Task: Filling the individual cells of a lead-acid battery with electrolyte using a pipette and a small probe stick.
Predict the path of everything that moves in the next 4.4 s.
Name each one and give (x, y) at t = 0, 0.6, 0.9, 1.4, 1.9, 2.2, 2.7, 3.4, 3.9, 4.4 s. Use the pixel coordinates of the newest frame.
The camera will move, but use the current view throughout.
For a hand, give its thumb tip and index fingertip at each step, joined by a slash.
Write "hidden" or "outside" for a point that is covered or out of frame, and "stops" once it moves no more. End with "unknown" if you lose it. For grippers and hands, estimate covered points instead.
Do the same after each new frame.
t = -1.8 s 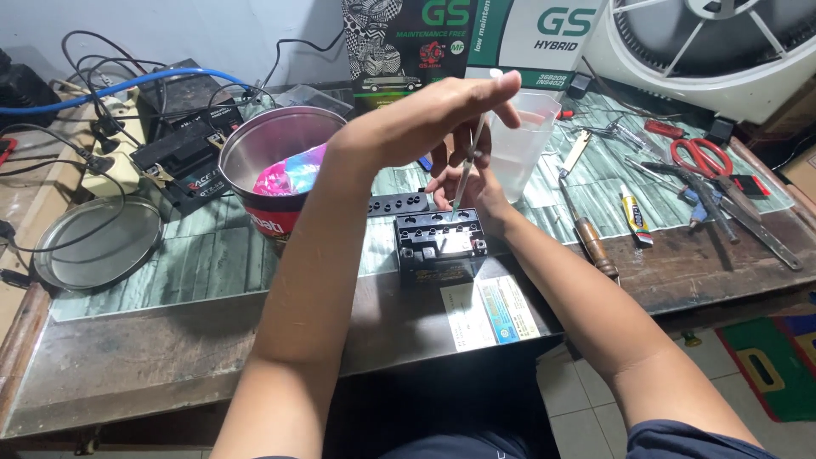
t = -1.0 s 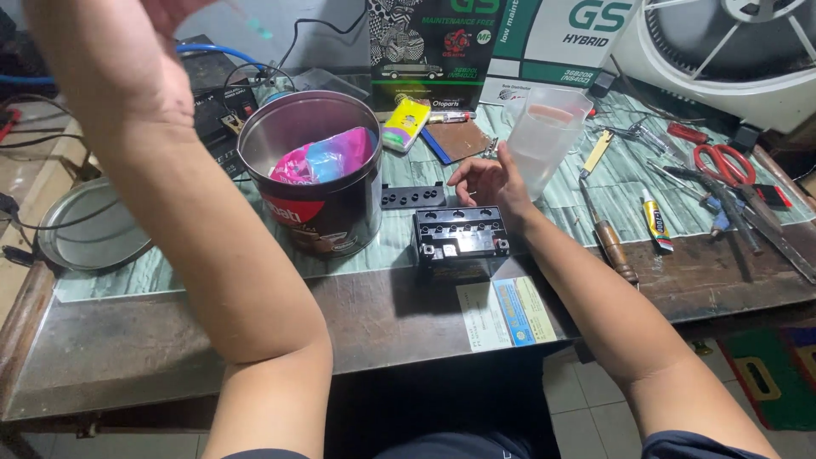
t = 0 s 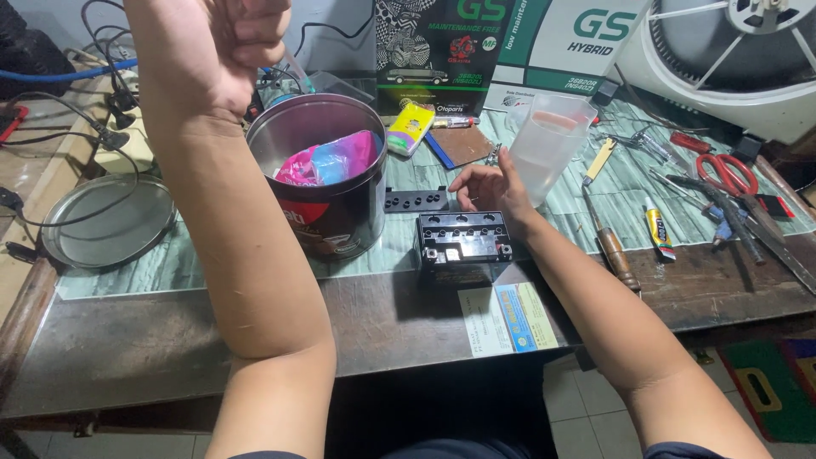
thin clear syringe with green needle hub: (289, 61) (277, 47) (282, 50) (280, 48) (276, 49) (276, 50) (304, 53) (292, 66) stops
left hand: outside/(225, 2) outside outside outside/(237, 11) outside outside outside outside/(264, 41) outside/(256, 21) outside/(263, 22)

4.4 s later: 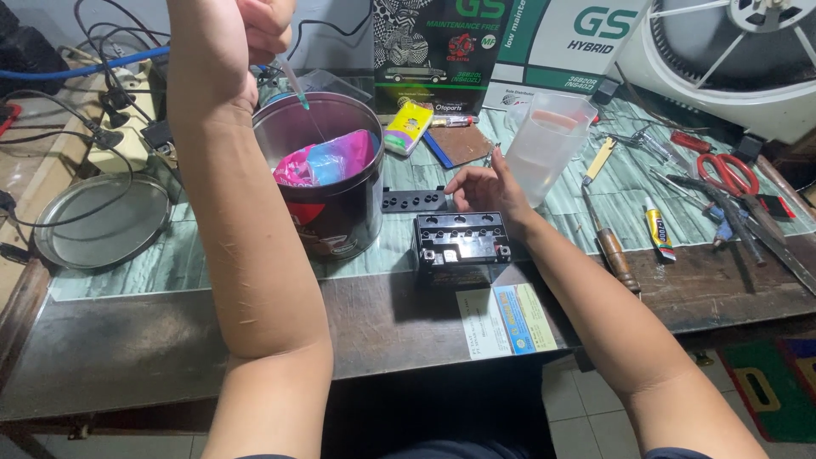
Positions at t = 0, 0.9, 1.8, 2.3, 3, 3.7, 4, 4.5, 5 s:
thin clear syringe with green needle hub: (282, 61) (277, 52) (283, 56) (287, 61) (288, 43) (285, 48) (282, 49) (286, 62) (289, 61)
left hand: outside/(255, 17) outside/(270, 15) outside/(285, 15) outside/(293, 12) outside/(301, 16) outside/(310, 16) outside/(313, 22) outside/(320, 29) outside/(328, 22)

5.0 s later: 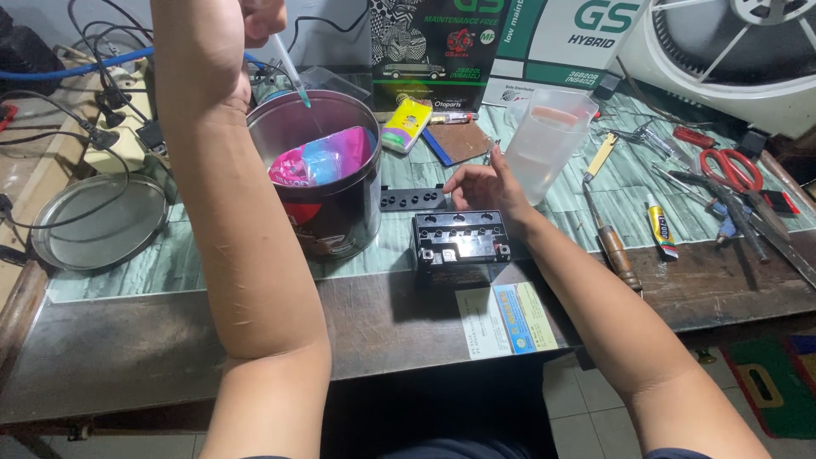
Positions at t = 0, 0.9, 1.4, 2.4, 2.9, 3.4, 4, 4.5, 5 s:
thin clear syringe with green needle hub: (283, 56) (530, 132) (541, 182) (531, 159) (507, 168) (510, 195) (501, 203) (500, 201) (507, 198)
left hand: outside/(323, 17) (519, 133)/(552, 143) (581, 137)/(603, 116) (530, 97)/(512, 91) (511, 138)/(508, 132) (551, 173)/(528, 144) (529, 159)/(521, 153) (527, 167)/(549, 120) (534, 168)/(567, 103)
right hand: (499, 145)/(444, 189) (532, 179)/(538, 162) (496, 173)/(513, 186) (512, 174)/(503, 194) (492, 194)/(492, 203) (528, 175)/(520, 200) (518, 180)/(511, 191) (515, 173)/(517, 199) (518, 172)/(512, 190)

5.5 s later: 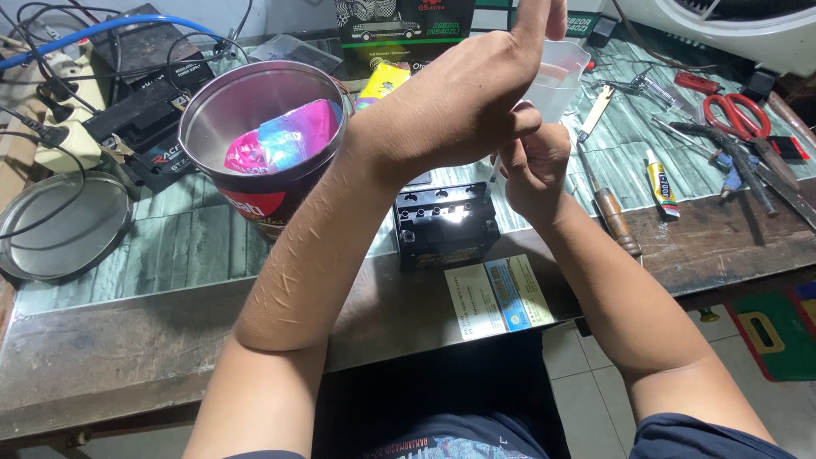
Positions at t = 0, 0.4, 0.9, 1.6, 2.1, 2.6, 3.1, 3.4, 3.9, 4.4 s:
thin clear syringe with green needle hub: (496, 166) (498, 162) (497, 161) (496, 157) (499, 152) (502, 138) (506, 125) stops
left hand: (513, 120)/(565, 30) (521, 107)/(565, 8) (528, 84)/outside (549, 68)/outside (543, 56)/(528, 0) (540, 55)/outside (486, 108)/(505, 48) (444, 110)/(472, 62) (493, 147)/(487, 130) (496, 168)/(472, 153)
right hand: (505, 135)/(491, 140) (506, 136)/(497, 160) (506, 134)/(493, 153) (502, 138)/(482, 144) (500, 138)/(492, 164) (496, 137)/(492, 166) (533, 142)/(498, 157) (544, 115)/(511, 130) (551, 114)/(510, 123) (599, 94)/(563, 108)

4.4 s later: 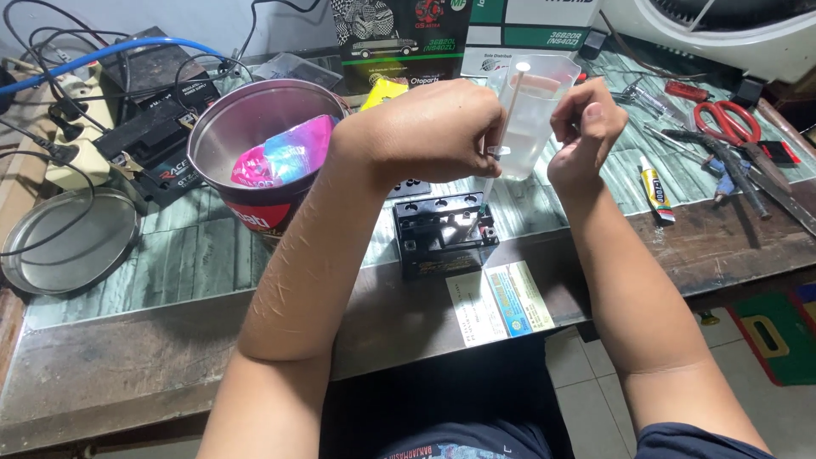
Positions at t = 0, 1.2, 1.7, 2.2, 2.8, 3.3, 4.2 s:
thin clear syringe with green needle hub: (501, 138) (502, 144) (438, 25) (232, 19) (248, 29) stops
left hand: (495, 178)/(471, 164) (544, 48)/(536, 122) outside outside outside/(247, 29) outside/(272, 13) outside/(272, 5)

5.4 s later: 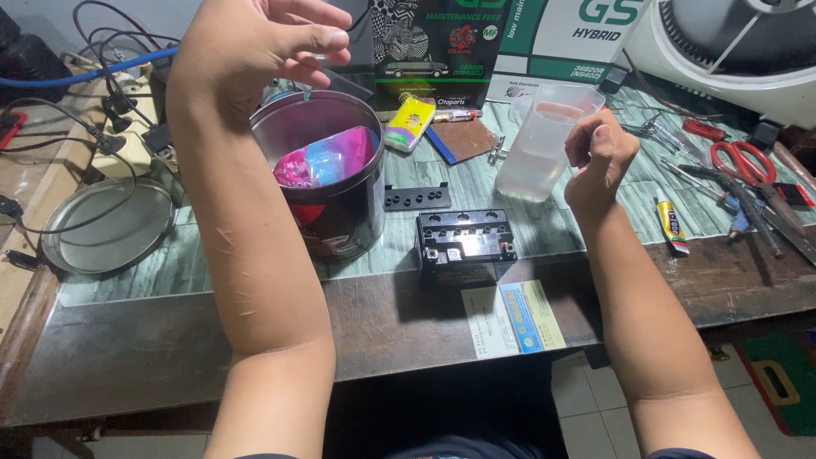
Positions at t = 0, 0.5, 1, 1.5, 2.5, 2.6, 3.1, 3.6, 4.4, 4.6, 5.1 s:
thin clear syringe with green needle hub: (310, 61) (322, 73) (369, 59) (420, 97) (511, 154) (511, 156) (504, 165) (508, 161) (489, 186) (494, 177) (487, 188)
left hand: (344, 41)/(343, 28) (347, 23)/(346, 29) (390, 14)/(388, 23) (456, 88)/outside (483, 150)/(482, 142) (469, 151)/(479, 149) (469, 158)/(493, 157) (474, 165)/(495, 169) (496, 163)/(505, 167) (488, 152)/(508, 150) (486, 165)/(510, 155)
right hand: (603, 128)/(567, 149) (601, 127)/(568, 151) (605, 134)/(571, 154) (591, 102)/(594, 119) (539, 116)/(563, 122) (539, 116)/(575, 127) (530, 125)/(564, 136) (535, 123)/(558, 125) (508, 157)/(524, 158) (513, 158)/(526, 163) (504, 171)/(525, 163)

